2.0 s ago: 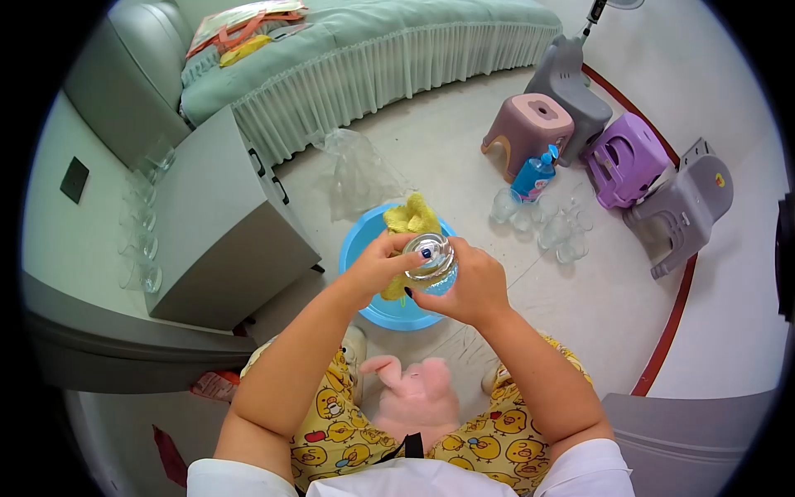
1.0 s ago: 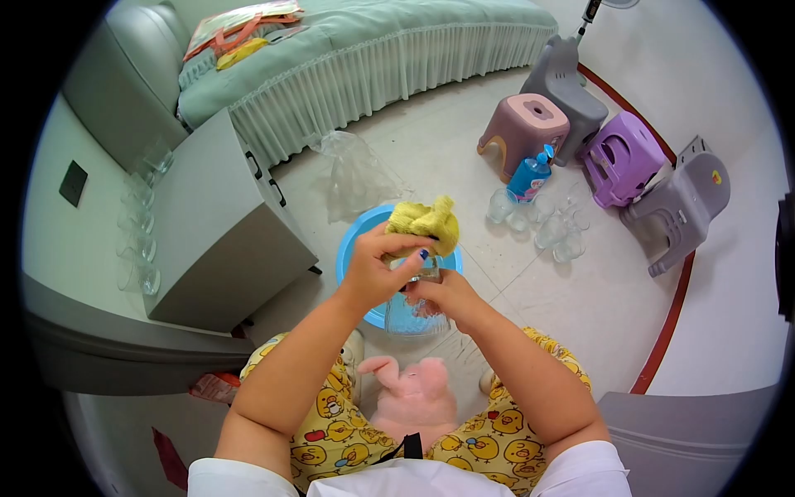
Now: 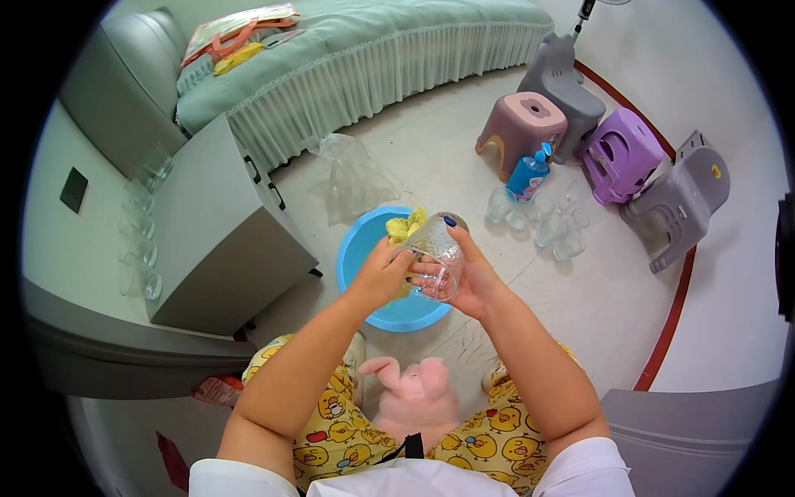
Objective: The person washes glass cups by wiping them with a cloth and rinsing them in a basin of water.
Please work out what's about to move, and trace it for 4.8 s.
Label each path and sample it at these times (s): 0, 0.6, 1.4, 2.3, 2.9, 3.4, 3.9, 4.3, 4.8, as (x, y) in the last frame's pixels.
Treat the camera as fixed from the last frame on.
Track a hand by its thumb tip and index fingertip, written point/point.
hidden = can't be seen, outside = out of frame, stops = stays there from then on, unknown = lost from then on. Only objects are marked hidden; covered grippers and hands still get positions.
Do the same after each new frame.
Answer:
clear textured glass cup: (434, 257) (407, 237) (403, 237) (287, 210) (171, 227) (163, 223) (163, 226) (163, 226) (158, 200)
yellow cloth: (405, 231) (416, 272) (476, 231) (417, 283) (409, 280) (377, 264) (272, 250) (273, 264) (258, 296)
left hand: (414, 254)/(420, 242) (392, 250)/(415, 254) (386, 249)/(400, 266) (289, 223)/(302, 225) (168, 236)/(182, 240) (156, 228)/(178, 236) (257, 249)/(270, 236) (264, 248)/(263, 243) (275, 281)/(276, 273)
right hand: (456, 222)/(418, 250) (461, 227)/(444, 234) (506, 216)/(490, 208) (427, 256)/(418, 252) (416, 255)/(409, 254) (381, 239)/(377, 238) (278, 236)/(276, 222) (171, 237)/(165, 209) (159, 203)/(163, 187)

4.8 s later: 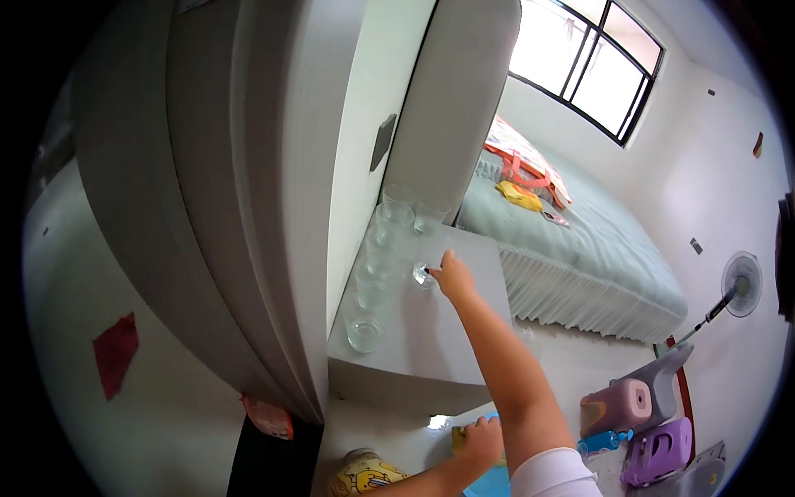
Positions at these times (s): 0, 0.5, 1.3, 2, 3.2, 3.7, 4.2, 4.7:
clear textured glass cup: (429, 265) (425, 240) stops
yellow cloth: (461, 437) (459, 436) (460, 438) (472, 356) (488, 362) (552, 474) (555, 487) (543, 484)
left hand: (495, 444)/(495, 437) (495, 445)/(495, 437) (490, 440)/(491, 431) (475, 358)/(450, 350) (481, 372)/(478, 366) (549, 450)/(552, 453) (556, 483)/(554, 473) (533, 477)/(541, 467)
right hand: (430, 271)/(445, 264) (423, 247)/(439, 239) (437, 259)/(452, 239) (566, 438)/(561, 434) (571, 496)/(568, 490) (566, 494)/(573, 467) (573, 489)/(568, 482) (558, 495)/(561, 477)

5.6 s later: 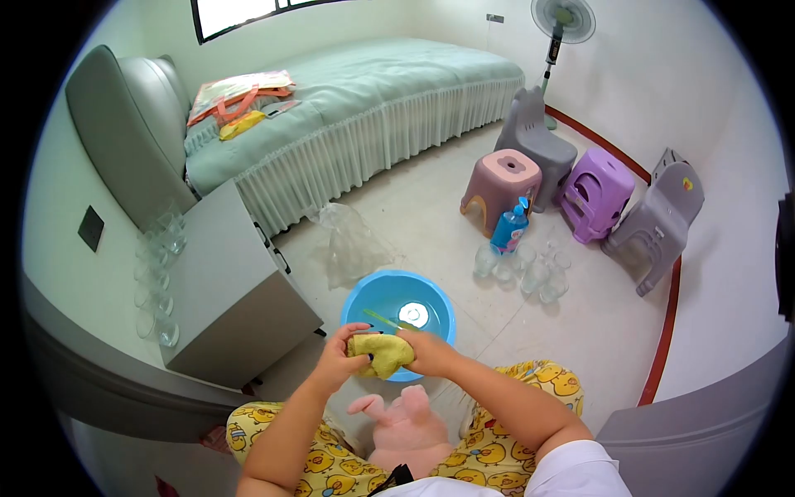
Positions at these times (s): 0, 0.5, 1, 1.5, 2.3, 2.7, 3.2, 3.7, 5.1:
yellow cloth: (381, 353) (383, 370) (387, 368) (388, 353) (396, 313) (394, 313) (386, 323) (399, 324) (391, 301)
left hand: (372, 358)/(369, 334) (375, 345)/(383, 345) (389, 371)/(404, 367) (400, 365)/(397, 358) (391, 309)/(389, 307) (388, 314)/(386, 308) (379, 304)/(409, 334) (409, 336)/(411, 334) (381, 308)/(376, 303)
right hand: (396, 364)/(395, 347) (398, 354)/(398, 351) (400, 349)/(388, 338) (394, 342)/(386, 333) (404, 315)/(403, 313) (401, 322)/(402, 319) (399, 314)/(392, 306) (403, 318)/(402, 314) (400, 305)/(397, 290)

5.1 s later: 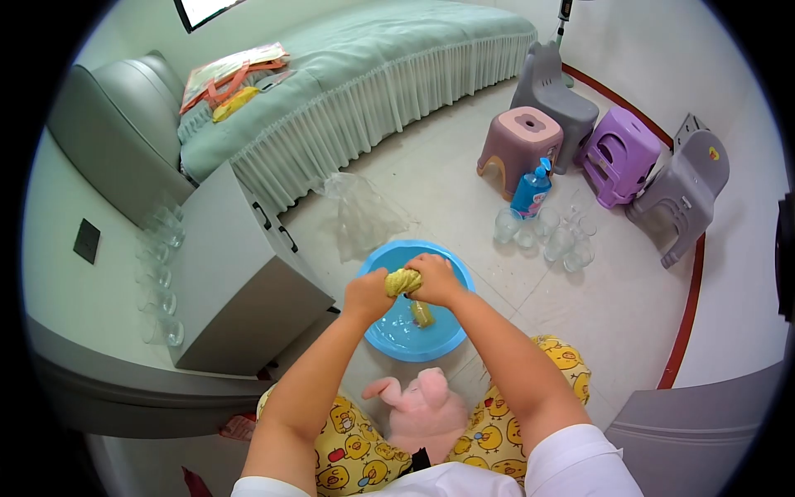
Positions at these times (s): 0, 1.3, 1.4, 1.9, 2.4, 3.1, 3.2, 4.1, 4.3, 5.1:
yellow cloth: (402, 282) (402, 287) (400, 286) (398, 276) (410, 308) (400, 328) (410, 329) (412, 312) (412, 309) (211, 248)
left hand: (392, 290)/(386, 285) (404, 306)/(413, 285) (403, 306)/(410, 287) (400, 296)/(409, 279) (417, 326)/(418, 305) (403, 320)/(427, 318) (421, 332)/(441, 321) (406, 309)/(405, 304) (405, 308)/(402, 303) (243, 254)/(200, 258)
right hand: (412, 285)/(409, 269) (407, 286)/(411, 267) (409, 285)/(414, 261) (426, 296)/(414, 240) (420, 313)/(401, 287) (408, 304)/(403, 296) (407, 304)/(403, 297) (422, 312)/(421, 310) (420, 322)/(421, 317) (424, 304)/(422, 264)

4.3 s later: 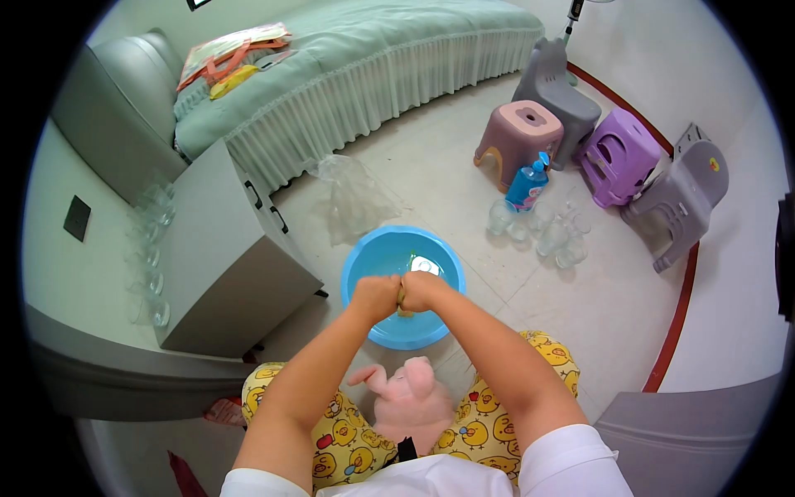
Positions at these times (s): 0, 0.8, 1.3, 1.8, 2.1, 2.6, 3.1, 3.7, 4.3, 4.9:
yellow cloth: (401, 296) (204, 224) (203, 237) stops
left hand: (394, 294)/(392, 289) (232, 233)/(188, 236) (298, 250)/(280, 232) (372, 274)/(363, 257) (229, 443)/(181, 379) unknown
right hand: (409, 309)/(410, 304) (414, 291)/(415, 250) (437, 297)/(441, 276) (473, 300)/(479, 280) (469, 296)/(474, 279) (468, 295)/(472, 275) (470, 297)/(474, 276) (468, 298)/(472, 277) (469, 296)/(472, 275) (540, 282)/(546, 276)

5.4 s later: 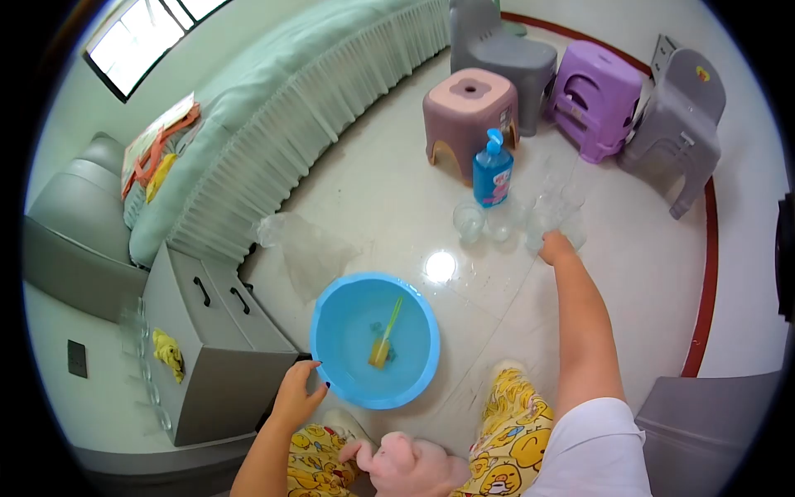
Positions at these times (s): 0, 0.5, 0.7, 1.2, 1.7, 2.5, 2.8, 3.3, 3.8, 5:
clear glass cup: (542, 232) (542, 232) (542, 227) (538, 242) (536, 243) (517, 262) (517, 262) (514, 271) (512, 279) (459, 298)
left hand: (323, 386)/(317, 364) (336, 377)/(333, 357) (340, 376)/(336, 357) (341, 377)/(339, 357) (339, 376)/(337, 357) (338, 380)/(336, 362) (340, 379)/(339, 361) (340, 380)/(338, 362) (340, 382)/(339, 365) (345, 385)/(339, 361)
right hand: (542, 253)/(544, 243) (531, 249)/(533, 240) (539, 245)/(538, 242) (537, 258)/(538, 259) (532, 256)/(535, 258) (513, 277)/(523, 244) (510, 279)/(529, 246) (509, 289)/(525, 256) (504, 295)/(521, 266) (484, 286)/(474, 280)

